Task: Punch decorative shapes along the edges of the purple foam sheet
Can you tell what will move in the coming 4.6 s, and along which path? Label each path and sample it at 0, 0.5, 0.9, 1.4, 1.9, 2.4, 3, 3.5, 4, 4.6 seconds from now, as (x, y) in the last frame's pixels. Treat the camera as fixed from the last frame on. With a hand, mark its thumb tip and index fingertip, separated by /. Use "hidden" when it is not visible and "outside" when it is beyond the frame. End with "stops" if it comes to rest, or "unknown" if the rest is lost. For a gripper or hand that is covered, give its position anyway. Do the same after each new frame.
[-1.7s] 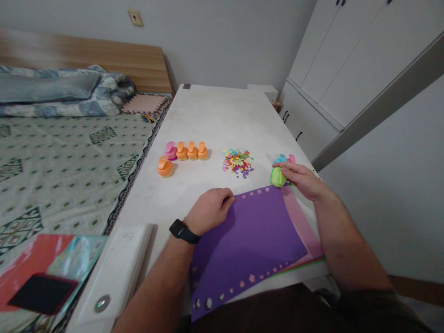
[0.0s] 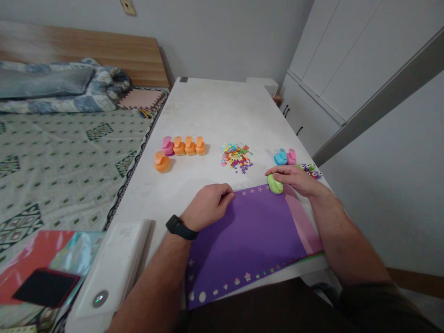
green craft punch: (275, 183) (275, 183) (275, 183) (274, 184) (274, 185) (292, 223) stops
right hand: (273, 176)/(266, 175) (273, 176)/(266, 175) (272, 176)/(266, 175) (270, 177)/(266, 176) (269, 174)/(267, 176) (268, 172)/(266, 174) (285, 177)/(282, 172) (288, 208)/(287, 204) (277, 187)/(277, 188) (255, 174)/(254, 171)

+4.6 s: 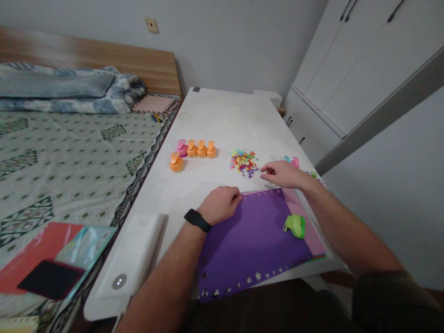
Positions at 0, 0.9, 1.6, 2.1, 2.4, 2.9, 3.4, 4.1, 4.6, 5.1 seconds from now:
green craft punch: (296, 226) (261, 176) (189, 164) stops
right hand: (262, 177)/(261, 175) (263, 177)/(260, 169) (189, 164)/(187, 161) (191, 164)/(183, 158) (190, 164)/(195, 162) (181, 163)/(195, 172) (183, 164)/(193, 171) (238, 176)/(241, 181) (258, 189)/(259, 191) (243, 212)/(240, 205)

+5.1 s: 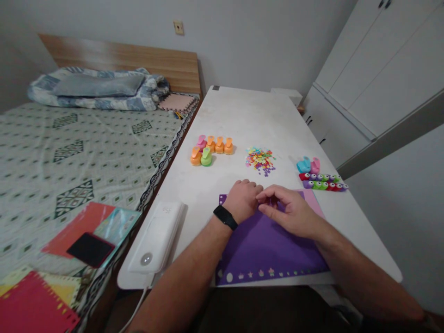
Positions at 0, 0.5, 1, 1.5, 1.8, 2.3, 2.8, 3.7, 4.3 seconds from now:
purple foam sheet: (271, 236) (271, 236) (271, 236) (271, 236) (271, 236) (271, 236) (271, 236) (269, 238) (274, 215)
blue craft punch: (304, 165) (304, 165) (304, 165) (304, 165) (304, 165) (304, 165) (304, 165) (305, 151) (313, 145)
left hand: (261, 198)/(259, 198) (260, 196)/(257, 198) (262, 197)/(259, 198) (262, 197)/(260, 198) (261, 197)/(258, 198) (263, 198)/(260, 199) (263, 195)/(258, 198) (263, 192)/(260, 197) (259, 181)/(256, 186)
right hand: (261, 208)/(258, 201) (239, 235)/(231, 217) (235, 242)/(224, 218) (238, 244)/(222, 219) (240, 241)/(226, 220) (272, 201)/(266, 183) (320, 156)/(324, 152) (307, 147)/(310, 149) (315, 136)/(319, 140)

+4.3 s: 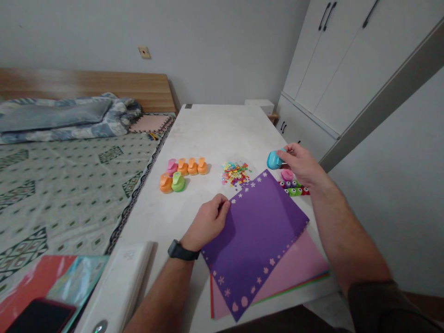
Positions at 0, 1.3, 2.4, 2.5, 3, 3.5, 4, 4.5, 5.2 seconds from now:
purple foam sheet: (254, 233) (256, 225) (250, 236) (250, 237) (257, 246) (256, 248) stops
blue craft punch: (275, 160) (263, 168) (246, 186) (245, 186) (245, 186) (246, 189) (246, 189) (248, 191) (247, 193)
left hand: (230, 203)/(229, 208) (235, 203)/(234, 208) (237, 208)/(231, 207) (238, 208)/(234, 210) (240, 209)/(237, 216) stops
right hand: (276, 151)/(282, 153) (263, 162)/(260, 164) (244, 181)/(242, 177) (244, 181)/(242, 178) (244, 181)/(241, 178) (245, 183)/(241, 179) (246, 182)/(242, 181) (246, 180)/(243, 184) (240, 177)/(242, 188)

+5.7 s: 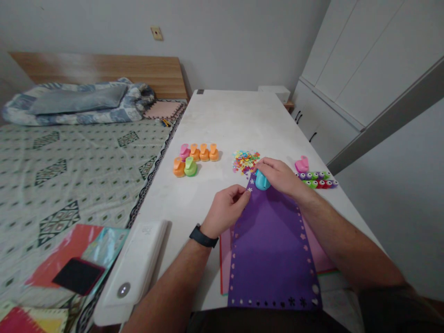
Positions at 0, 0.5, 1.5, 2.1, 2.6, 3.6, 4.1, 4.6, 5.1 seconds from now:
blue craft punch: (262, 179) (262, 180) (261, 180) (260, 180) (259, 180) (259, 180) (269, 168) (271, 165) (259, 169)
right hand: (256, 165)/(256, 174) (256, 165)/(255, 174) (257, 164)/(255, 173) (256, 165)/(254, 174) (255, 163)/(255, 175) (259, 163)/(255, 173) (271, 153)/(265, 161) (273, 149)/(268, 158) (258, 152)/(256, 160)

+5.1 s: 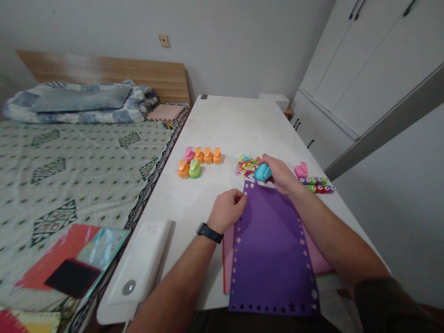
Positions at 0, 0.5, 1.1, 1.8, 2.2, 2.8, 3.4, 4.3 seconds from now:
purple foam sheet: (270, 241) (270, 246) (271, 252) (273, 255) (273, 256) (271, 254) (271, 253) (272, 245)
blue craft punch: (262, 172) (253, 159) (250, 165) (206, 171) stops
left hand: (247, 196)/(245, 203) (247, 197)/(245, 203) (260, 215)/(261, 217) (261, 218)/(264, 219) (261, 218)/(264, 219) (261, 218)/(258, 222) (261, 218)/(261, 222) (253, 200)/(252, 205)
right hand: (261, 156)/(259, 164) (246, 155)/(249, 155) (245, 157)/(247, 158) (198, 168)/(205, 167) (200, 171)/(205, 168) (223, 176)/(226, 177) (247, 178)/(250, 183) (297, 164)/(303, 166)

